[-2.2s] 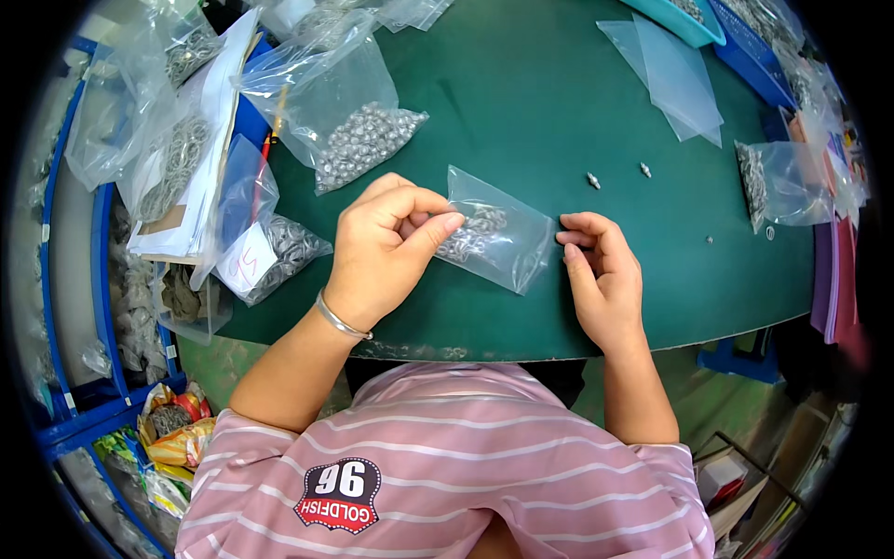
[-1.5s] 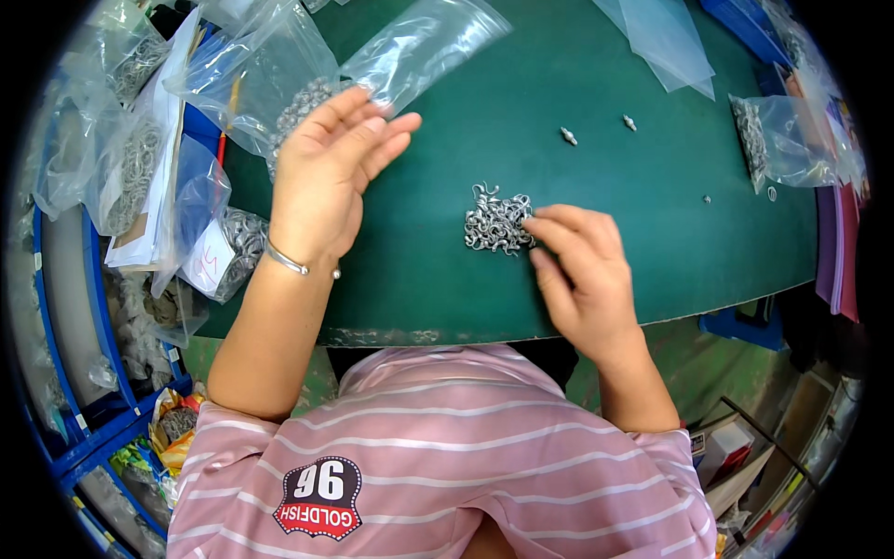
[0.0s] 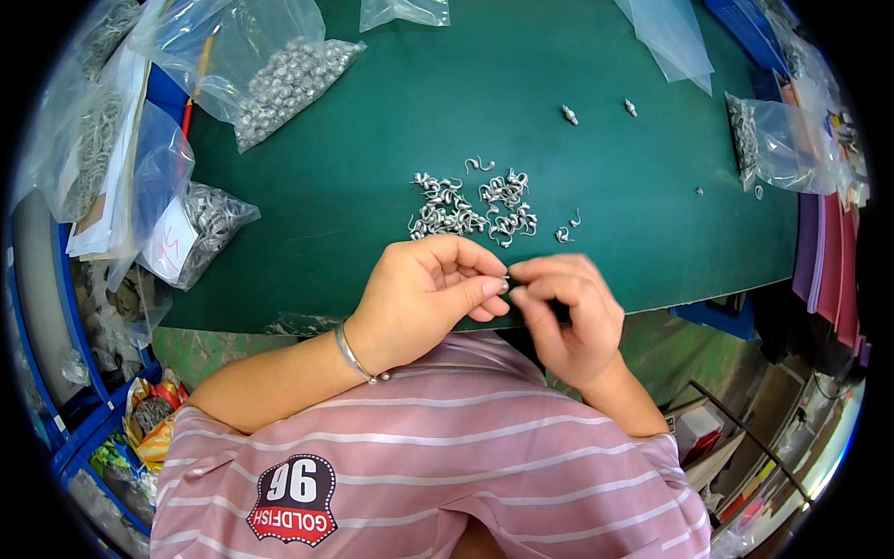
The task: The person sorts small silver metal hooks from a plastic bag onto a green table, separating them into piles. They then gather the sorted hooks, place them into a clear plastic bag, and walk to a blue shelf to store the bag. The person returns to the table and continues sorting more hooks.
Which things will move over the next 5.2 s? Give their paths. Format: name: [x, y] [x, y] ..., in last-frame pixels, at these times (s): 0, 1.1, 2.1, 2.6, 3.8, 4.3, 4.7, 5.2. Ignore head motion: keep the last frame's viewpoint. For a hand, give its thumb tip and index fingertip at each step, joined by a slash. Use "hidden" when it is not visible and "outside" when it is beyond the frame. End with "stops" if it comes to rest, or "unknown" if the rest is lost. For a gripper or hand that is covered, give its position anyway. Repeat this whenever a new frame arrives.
small silver hook: [506, 279] [501, 273] [616, 231] hidden [613, 223] stops
small silver hook: [576, 218] [576, 218] [576, 218] [577, 226] hidden [571, 238] stops
small silver hook: [563, 235] [563, 235] [563, 235] [563, 235] [563, 244] [522, 294] [512, 298] [490, 283]
left hand: [496, 283]/[501, 271] [487, 269]/[496, 260] [491, 275]/[500, 262] [488, 277]/[496, 261] [479, 294]/[485, 278] [504, 307]/[509, 296] [493, 304]/[496, 305] [474, 307]/[462, 303]
right hand: [521, 289]/[526, 276] [498, 284]/[509, 272] [620, 238]/[627, 229] [580, 231]/[587, 229] [568, 249]/[577, 247] [520, 298]/[561, 304] [513, 305]/[541, 309] [535, 265]/[541, 252]

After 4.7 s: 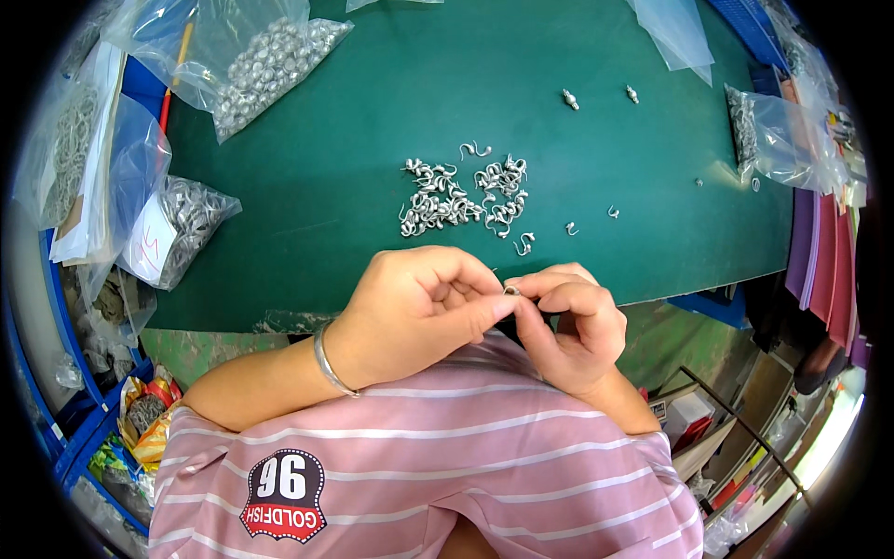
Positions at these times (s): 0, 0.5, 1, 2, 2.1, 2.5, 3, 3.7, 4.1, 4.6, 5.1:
small silver hook: [571, 228] [571, 228] [571, 228] [571, 228] [571, 228] [571, 228] [571, 228] [571, 228] [571, 228] [577, 239] [629, 214]
small silver hook: [510, 291] [486, 274] [486, 274] [502, 290] [493, 267] [485, 273] stops
small silver hook: [524, 245] [521, 245] [520, 246] [512, 270] stops
left hand: [490, 297]/[492, 298] [469, 299]/[457, 296] [444, 271]/[438, 272] [487, 298]/[491, 286] [474, 288]/[480, 279] [457, 279]/[471, 262] [457, 282]/[464, 275] [458, 289]/[464, 285] stops
right hand: [510, 297]/[541, 302] [531, 255]/[538, 242] [529, 257]/[535, 251] [513, 296]/[515, 284] [522, 271]/[521, 256] [527, 276]/[528, 258] [519, 291]/[537, 284] [526, 255]/[532, 239] [532, 274]/[535, 256] [582, 248]/[593, 247] [633, 219]/[649, 220]

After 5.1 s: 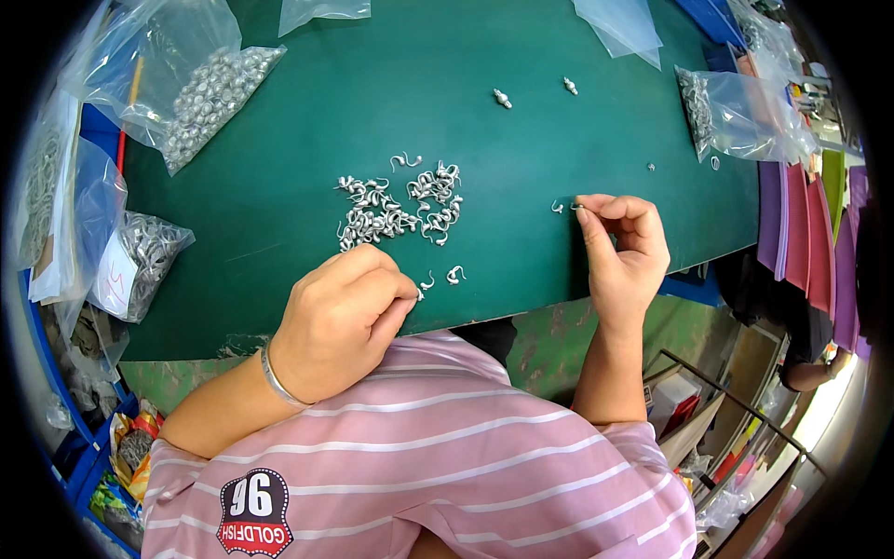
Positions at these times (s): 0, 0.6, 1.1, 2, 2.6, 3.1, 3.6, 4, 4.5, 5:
small silver hook: hidden hidden hidden hidden [434, 234] [417, 241] [418, 240] [421, 245] [425, 252] [426, 256]
small silver hook: hidden hidden hidden hidden hidden [449, 230] [458, 233] [469, 250] [476, 256] [482, 260]
left hand: [402, 297]/[406, 293] [381, 207]/[386, 185] [412, 247]/[423, 233] [395, 249]/[404, 236] [407, 250]/[414, 243] [394, 251]/[397, 250] [396, 255]/[403, 249] [401, 260]/[405, 255] [408, 267]/[409, 263] [406, 267]/[407, 263]
right hand: [582, 211]/[598, 210] [457, 243]/[461, 229] [474, 246]/[478, 222] [481, 270]/[480, 262] [459, 237]/[457, 223] [460, 234]/[462, 226] [469, 234]/[462, 221] [481, 247]/[469, 238] [497, 247]/[483, 237] [486, 260]/[480, 251]

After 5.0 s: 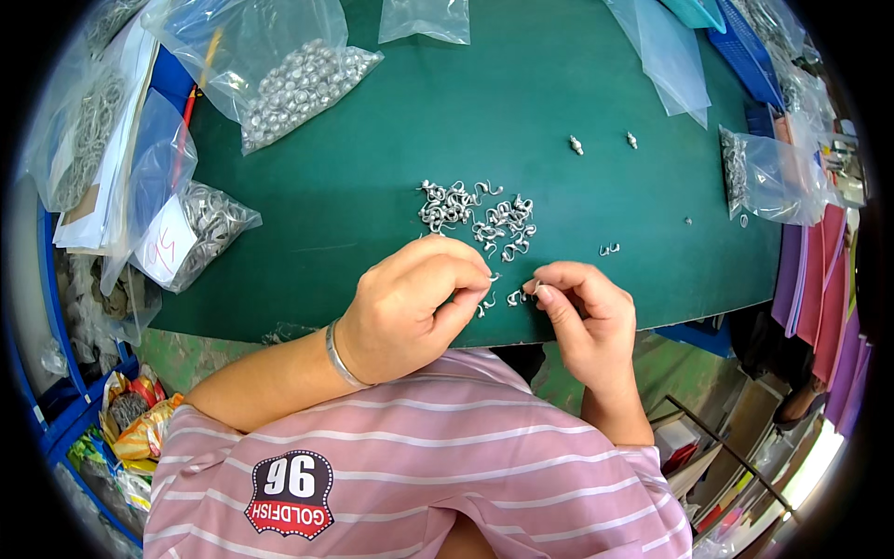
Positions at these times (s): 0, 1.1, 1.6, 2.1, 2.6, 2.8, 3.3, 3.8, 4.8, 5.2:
small silver hook: [493, 278] [494, 297] [490, 299] hidden hidden hidden hidden hidden hidden hidden
left hand: [473, 284]/[479, 282] [473, 305]/[483, 299] [468, 303]/[483, 292] [471, 263]/[482, 251] [478, 279]/[480, 266] [485, 272]/[491, 264] [482, 291]/[486, 281] [480, 291]/[489, 286] [497, 259]/[507, 252] [476, 292]/[488, 287]
right hand: [540, 288]/[537, 280] [517, 273]/[527, 258] [542, 261]/[543, 253] [553, 284]/[547, 272] [523, 261]/[521, 246] [525, 253]/[522, 241] [526, 282]/[561, 272] [538, 292]/[543, 286] [543, 261]/[546, 249] [549, 246]/[553, 237]

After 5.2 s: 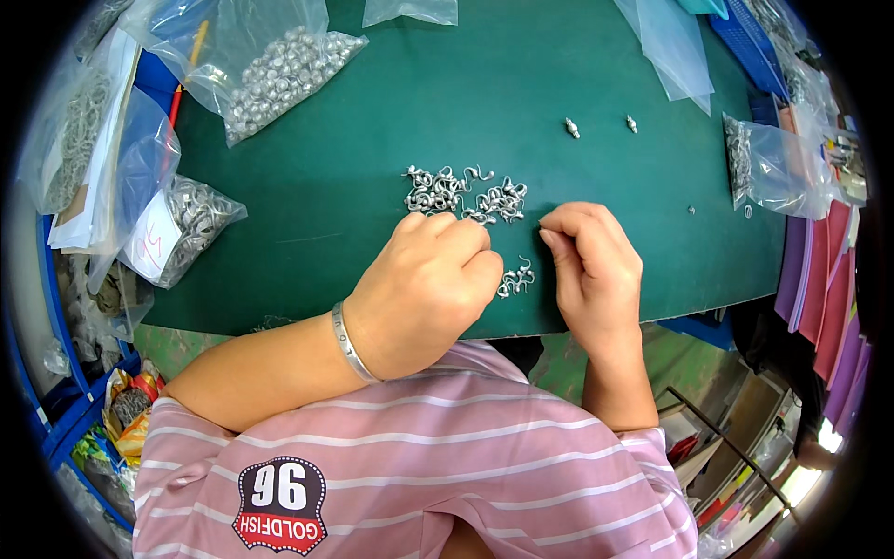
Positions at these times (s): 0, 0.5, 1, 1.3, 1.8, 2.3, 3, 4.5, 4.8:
left hand: [468, 283]/[480, 277] [461, 284]/[481, 276] [491, 289]/[493, 281] [468, 286]/[480, 279] [455, 236]/[469, 220] [449, 242]/[454, 237] [446, 275]/[464, 267] [443, 253]/[456, 236] [439, 253]/[450, 242]
right hand: [545, 234]/[549, 225] [546, 262]/[565, 257] [530, 281]/[544, 275] [526, 225]/[531, 217] [540, 258]/[542, 244] [543, 272]/[540, 265] [512, 278]/[515, 264] [524, 243]/[520, 228] [546, 243]/[541, 233]

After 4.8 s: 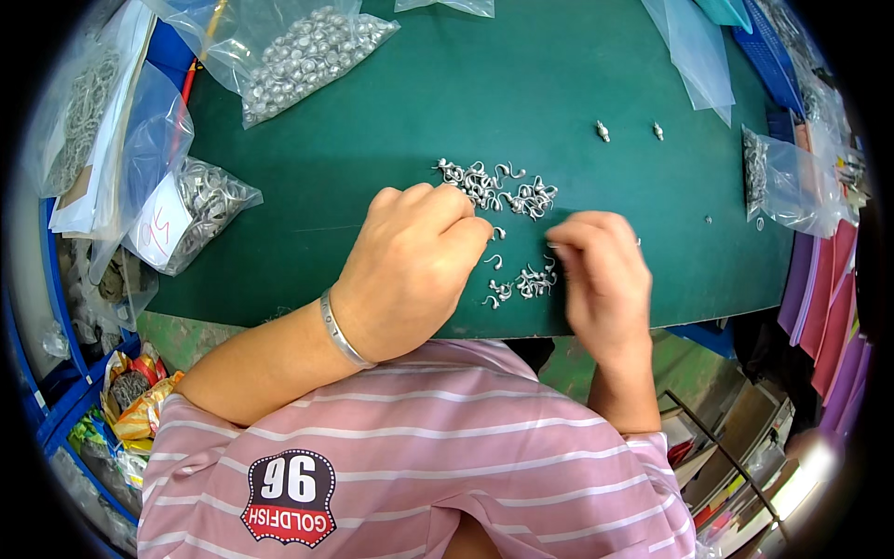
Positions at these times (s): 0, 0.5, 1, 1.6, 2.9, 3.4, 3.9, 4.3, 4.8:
left hand: [464, 249]/[477, 239] [473, 246]/[470, 228] [479, 271]/[485, 260] [453, 194]/[465, 176] [478, 225]/[493, 213] [475, 229]/[494, 222] [475, 224]/[503, 215] [500, 235]/[524, 225] [516, 228]/[528, 224]
right hand: [570, 245]/[568, 235] [546, 251]/[544, 235] [544, 272]/[549, 264] [557, 197]/[559, 177] [625, 243]/[630, 239] [541, 224]/[541, 212] [566, 226]/[564, 213] [605, 226]/[604, 215] [578, 228]/[582, 222]

